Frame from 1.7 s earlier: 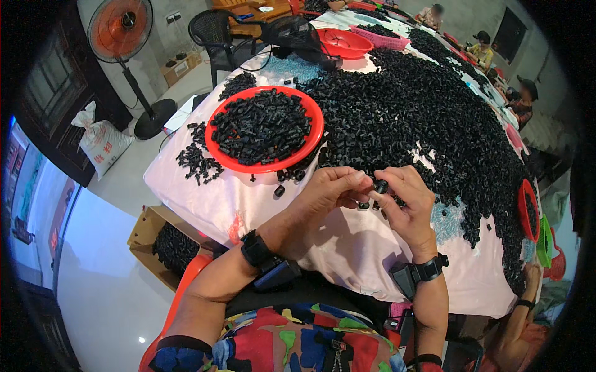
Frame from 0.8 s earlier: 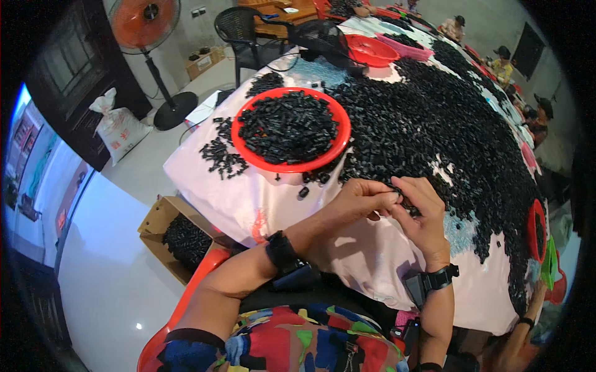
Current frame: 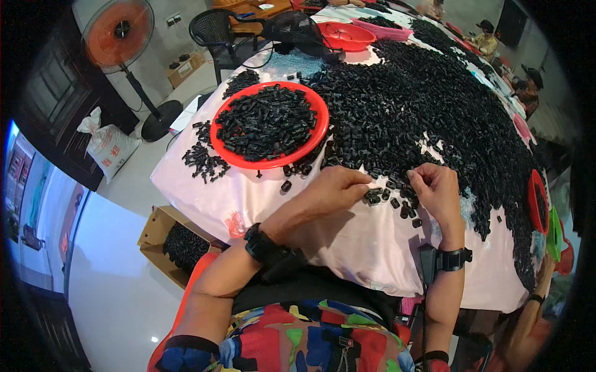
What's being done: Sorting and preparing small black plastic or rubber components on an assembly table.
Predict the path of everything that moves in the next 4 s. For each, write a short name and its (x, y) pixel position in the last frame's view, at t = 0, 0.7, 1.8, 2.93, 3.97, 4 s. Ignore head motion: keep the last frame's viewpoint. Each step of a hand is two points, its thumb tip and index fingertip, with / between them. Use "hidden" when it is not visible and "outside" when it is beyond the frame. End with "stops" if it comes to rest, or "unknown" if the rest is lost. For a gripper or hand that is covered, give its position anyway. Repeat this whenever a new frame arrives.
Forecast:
left hand: (366, 185)/(368, 184) (382, 200)/(394, 185) (347, 176)/(349, 166) (390, 187)/(391, 204) (347, 174)/(350, 167) (344, 169)/(347, 163)
right hand: (413, 172)/(416, 178) (433, 190)/(435, 189) (428, 183)/(427, 183) (396, 187)/(391, 182) stops

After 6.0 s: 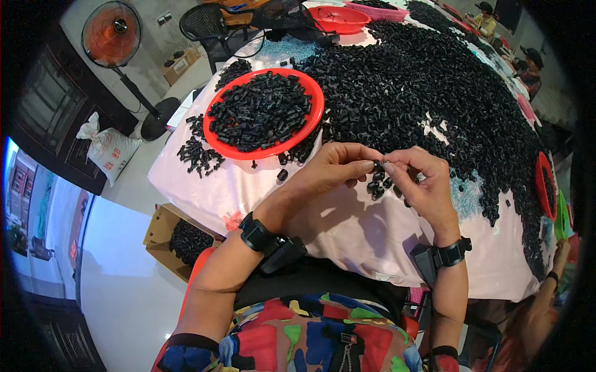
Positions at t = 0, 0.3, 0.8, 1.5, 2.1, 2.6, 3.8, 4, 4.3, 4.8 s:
small black plastic cap: (378, 165) (378, 166) (336, 132) (346, 145) (363, 150) (370, 152) (372, 158) stops
left hand: (375, 166)/(383, 164) (376, 169)/(383, 166) (332, 134)/(342, 129) (341, 147)/(349, 144) (359, 152)/(368, 151) (366, 155)/(375, 153) (368, 162)/(372, 157) (368, 163)/(373, 158) (368, 164)/(373, 157) (370, 168)/(372, 163)
right hand: (390, 166)/(388, 160) (390, 167)/(384, 157) (382, 159)/(374, 151) (369, 155)/(364, 148) (373, 161)/(374, 149) (380, 159)/(379, 153) (379, 158)/(371, 145) (380, 160)/(372, 145) (381, 160)/(374, 146) (381, 166)/(379, 158)

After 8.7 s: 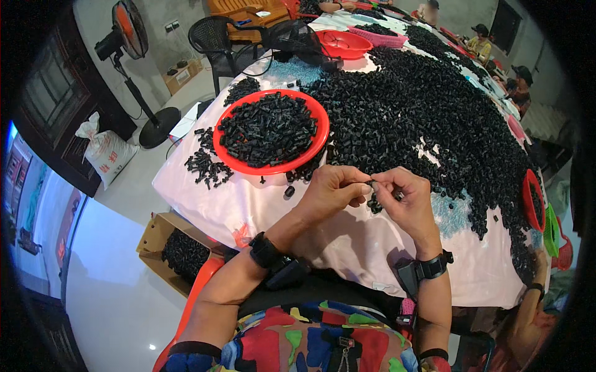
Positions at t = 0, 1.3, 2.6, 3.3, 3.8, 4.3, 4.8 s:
small black plastic cap: (370, 183) (332, 143) (360, 166) (364, 174) stops
left hand: (367, 187)/(370, 185) (329, 142)/(336, 142) (356, 169)/(361, 164) (360, 178)/(363, 173) (361, 179)/(363, 174) (361, 177)/(365, 174) (362, 183)/(364, 178)
right hand: (377, 185)/(375, 178) (375, 186)/(370, 175) (376, 169)/(370, 161) (374, 175)/(370, 163) (374, 175)/(370, 165) (375, 176)/(371, 166) (375, 178)/(373, 170)

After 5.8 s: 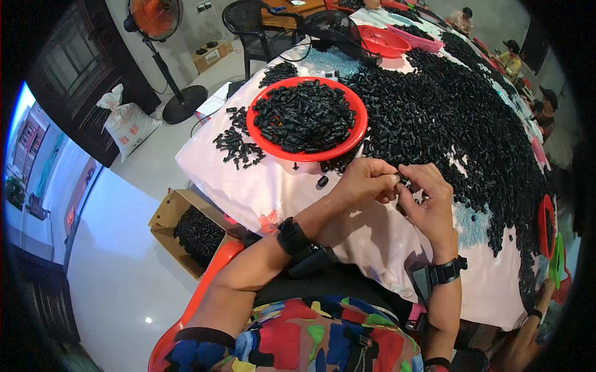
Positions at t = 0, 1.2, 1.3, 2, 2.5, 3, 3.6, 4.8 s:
small black plastic cap: (399, 177) (403, 178) (404, 180) (415, 176) (408, 180) (409, 177) hidden hidden
left hand: (395, 179)/(397, 183) (399, 176)/(405, 190) (400, 177)/(405, 193) (398, 161)/(406, 179) (402, 180)/(410, 185) (401, 164)/(404, 174) (387, 152)/(390, 158) (396, 195)/(399, 188)
right hand: (403, 187)/(402, 168) (397, 187)/(402, 164) (398, 189)/(402, 166) (407, 182)/(412, 163) (399, 189)/(407, 162) (402, 185)/(408, 163) (405, 181)/(410, 177) (453, 198)/(453, 205)

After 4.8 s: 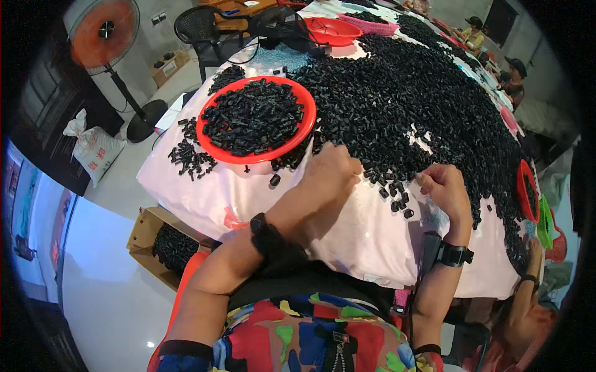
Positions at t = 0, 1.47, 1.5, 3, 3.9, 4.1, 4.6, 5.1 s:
small black plastic cap: hidden (359, 171) (359, 172) (363, 165) (367, 171) (366, 168) (353, 151) (343, 146)
left hand: (356, 184)/(359, 175) (355, 171)/(357, 170) (356, 173)/(359, 170) (359, 169)/(366, 168) (362, 175)/(367, 173) (360, 171)/(366, 168) (349, 155)/(358, 149) (337, 149)/(345, 141)
right hand: (418, 177)/(421, 184) (388, 170)/(393, 180) (387, 169)/(390, 177) (374, 166)/(367, 157) (373, 169)/(370, 161) (374, 168)/(370, 159) (376, 177)/(378, 170) (371, 171)/(368, 158)

